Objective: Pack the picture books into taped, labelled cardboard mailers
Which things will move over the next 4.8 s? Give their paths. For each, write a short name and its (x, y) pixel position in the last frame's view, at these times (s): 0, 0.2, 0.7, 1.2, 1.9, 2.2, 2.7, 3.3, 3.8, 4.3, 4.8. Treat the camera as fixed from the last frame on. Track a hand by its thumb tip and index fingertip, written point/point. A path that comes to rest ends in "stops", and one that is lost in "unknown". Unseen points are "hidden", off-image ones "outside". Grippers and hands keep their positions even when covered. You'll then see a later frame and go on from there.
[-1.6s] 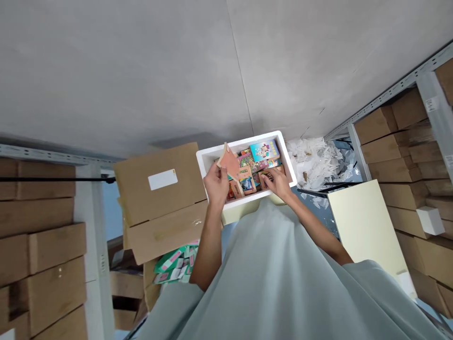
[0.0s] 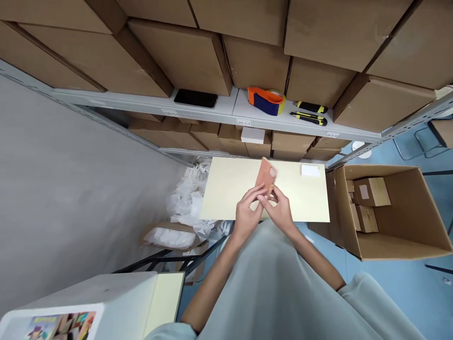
pink picture book: (265, 177) (274, 182) (264, 179) (264, 180) (264, 178) (262, 185) (261, 190) (266, 178) (266, 180) (267, 175) (263, 180)
left hand: (266, 197)/(266, 191) (263, 187)/(258, 176) (256, 186)/(255, 180) (253, 186)/(249, 175) (259, 193)/(257, 185) (256, 202)/(248, 186) (250, 200)/(252, 192) (263, 196)/(265, 186) (261, 187)/(260, 183) (268, 194)/(267, 183) (249, 184)/(248, 181)
right hand: (259, 195)/(261, 187) (277, 187)/(273, 184) (279, 183)/(279, 175) (271, 186)/(265, 189) (268, 200)/(266, 185) (268, 195)/(263, 193) (268, 192)/(266, 180) (271, 185)/(265, 183) (276, 179)/(269, 174) (273, 180)/(266, 179) (271, 184)/(270, 180)

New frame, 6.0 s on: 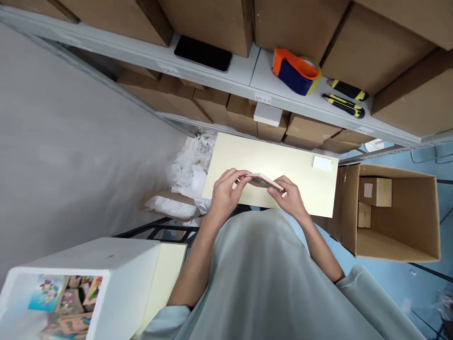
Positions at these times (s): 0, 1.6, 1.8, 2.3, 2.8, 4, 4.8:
pink picture book: (263, 181) (228, 153) stops
white translucent wrapping sheet: hidden (179, 181) (187, 179) (185, 181) (169, 170) (272, 172) (273, 164)
left hand: (250, 176)/(252, 175) (182, 186)/(182, 184) (187, 185)/(186, 184) (189, 190)/(190, 189) (158, 178)/(166, 176) (257, 171)/(256, 172) (249, 169)/(251, 166)
right hand: (265, 188)/(266, 188) (183, 178)/(184, 176) (192, 175)/(195, 172) (190, 178)/(191, 177) (169, 173)/(174, 171) (286, 165)/(287, 170) (292, 162)/(291, 162)

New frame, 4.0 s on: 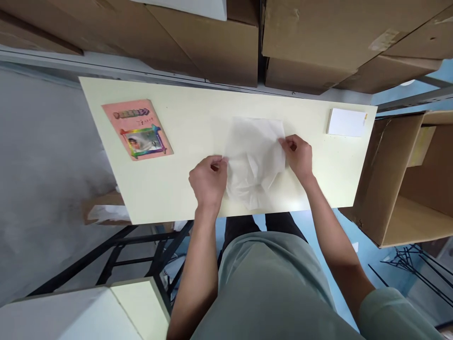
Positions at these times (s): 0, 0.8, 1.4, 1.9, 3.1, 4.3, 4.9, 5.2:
pink picture book: (138, 129) (138, 129) (138, 129) (138, 129) (114, 147) (315, 167) (282, 163) (281, 165)
white translucent wrapping sheet: (255, 161) (252, 153) (269, 168) (256, 163) (242, 163) (273, 165) (251, 165) (248, 165)
left hand: (224, 159)/(224, 161) (205, 161)/(209, 151) (236, 145)/(237, 131) (237, 185)/(243, 163) (77, 167)/(81, 180) (296, 177)/(295, 172) (261, 167)/(259, 169) (257, 173)/(257, 171)
right hand: (281, 138)/(284, 147) (298, 142)/(294, 140) (334, 166)/(338, 164) (267, 177)/(274, 155) (160, 159)/(169, 136) (324, 181)/(323, 182) (295, 177)/(295, 171) (288, 172)/(290, 175)

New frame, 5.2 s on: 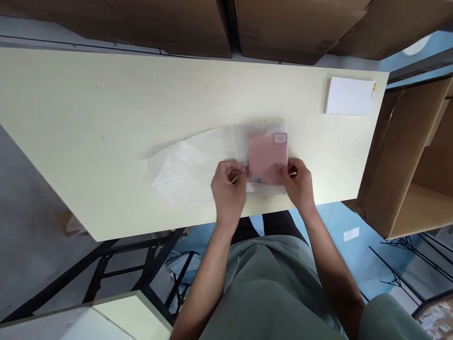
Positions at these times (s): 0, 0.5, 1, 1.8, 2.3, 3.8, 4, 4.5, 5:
pink picture book: (267, 159) (234, 163) (235, 169) (175, 182) (57, 167) outside stops
white translucent wrapping sheet: (219, 162) (210, 170) (221, 174) (170, 185) (45, 168) outside stops
left hand: (241, 170)/(240, 168) (243, 187)/(247, 186) (217, 185)/(222, 181) (158, 199)/(159, 188) (22, 172)/(52, 169) outside outside outside outside
right hand: (279, 166)/(282, 169) (232, 193)/(233, 186) (241, 174)/(251, 180) (185, 197)/(195, 171) (96, 171)/(108, 156) outside outside outside outside

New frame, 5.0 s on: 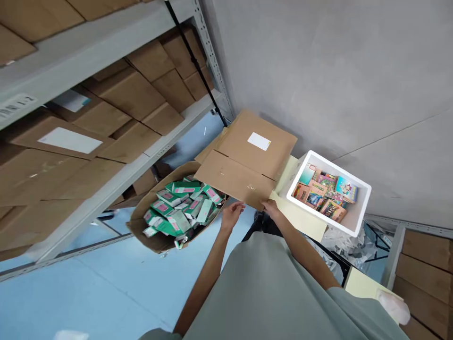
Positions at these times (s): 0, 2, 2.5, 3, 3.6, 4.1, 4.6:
large flattened cardboard box with white label: (248, 160) (206, 156) (218, 147) (251, 165) hidden hidden hidden
small cardboard mailer box: hidden (266, 156) (280, 161) (384, 222) outside outside outside
left hand: (244, 202)/(242, 202) (180, 201)/(172, 189) (202, 187)/(198, 180) (272, 183)/(267, 177) outside/(438, 301) outside outside
right hand: (258, 195)/(263, 201) (241, 179)/(250, 176) (277, 189)/(284, 186) (378, 283)/(375, 268) outside outside outside

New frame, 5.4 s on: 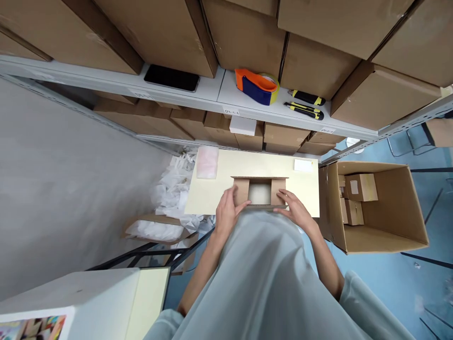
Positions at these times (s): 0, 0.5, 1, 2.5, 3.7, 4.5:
small cardboard mailer box: (260, 192) (258, 193) (258, 187) (253, 183) (246, 197) (251, 182)
left hand: (250, 199)/(239, 185) (241, 191)/(239, 189) (242, 184)/(233, 171) (235, 183)/(240, 183) (227, 191)/(234, 187) (234, 176)/(231, 170)
right hand: (273, 209)/(274, 195) (279, 196)/(278, 183) (280, 186)/(284, 174) (278, 179)/(270, 178) (269, 195)/(263, 194) (268, 183)/(277, 180)

